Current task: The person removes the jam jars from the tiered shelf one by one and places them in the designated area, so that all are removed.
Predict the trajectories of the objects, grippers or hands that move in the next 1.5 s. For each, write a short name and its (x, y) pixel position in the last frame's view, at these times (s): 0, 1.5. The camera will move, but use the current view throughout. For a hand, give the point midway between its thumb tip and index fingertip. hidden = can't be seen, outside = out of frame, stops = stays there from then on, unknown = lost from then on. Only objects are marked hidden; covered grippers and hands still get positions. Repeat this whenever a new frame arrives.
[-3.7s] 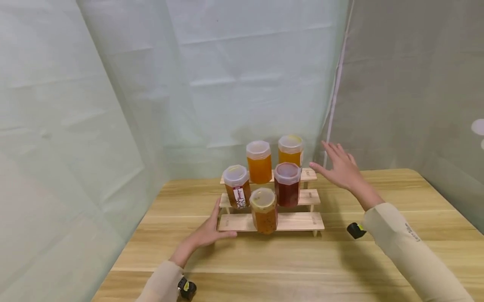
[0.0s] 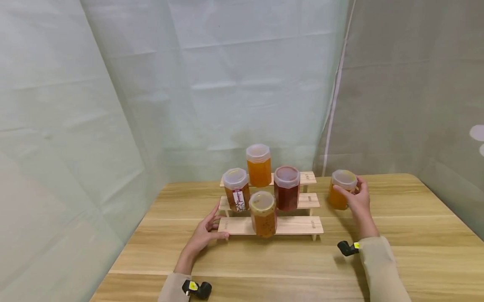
right hand: (339, 180) (322, 146)

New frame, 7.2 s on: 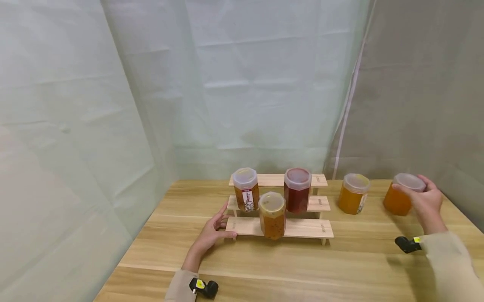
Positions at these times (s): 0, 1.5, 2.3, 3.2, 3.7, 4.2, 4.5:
right hand: (399, 180) (378, 156) (297, 170) (287, 177) (287, 177) (289, 177) (292, 176)

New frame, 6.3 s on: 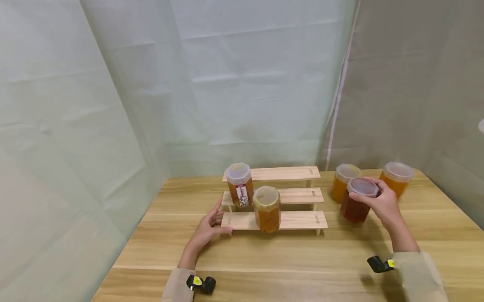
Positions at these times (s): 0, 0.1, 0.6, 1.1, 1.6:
right hand: (350, 187) (352, 187) (351, 192) (355, 189) (337, 163)

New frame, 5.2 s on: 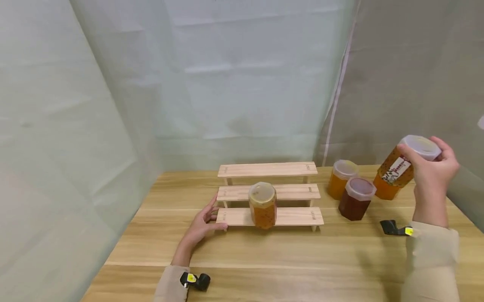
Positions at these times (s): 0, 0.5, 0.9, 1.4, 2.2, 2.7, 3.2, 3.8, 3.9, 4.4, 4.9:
amber jam jar with white label: (406, 162) (403, 197) stops
right hand: (408, 141) (401, 178) (402, 180) (402, 179) (406, 163) (329, 160) (269, 184) (247, 193) stops

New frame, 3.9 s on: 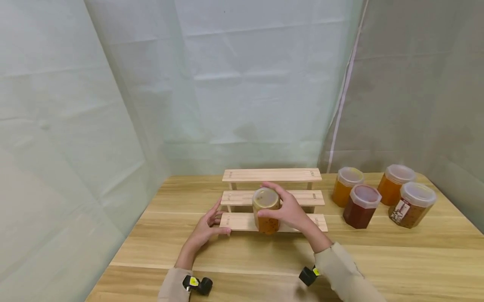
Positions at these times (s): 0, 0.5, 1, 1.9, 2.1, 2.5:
seeded yellow jam jar: (266, 211) (266, 211) (268, 211) (289, 195) (296, 192) hidden
right hand: (251, 197) (251, 196) (253, 197) (279, 180) (286, 177) unknown

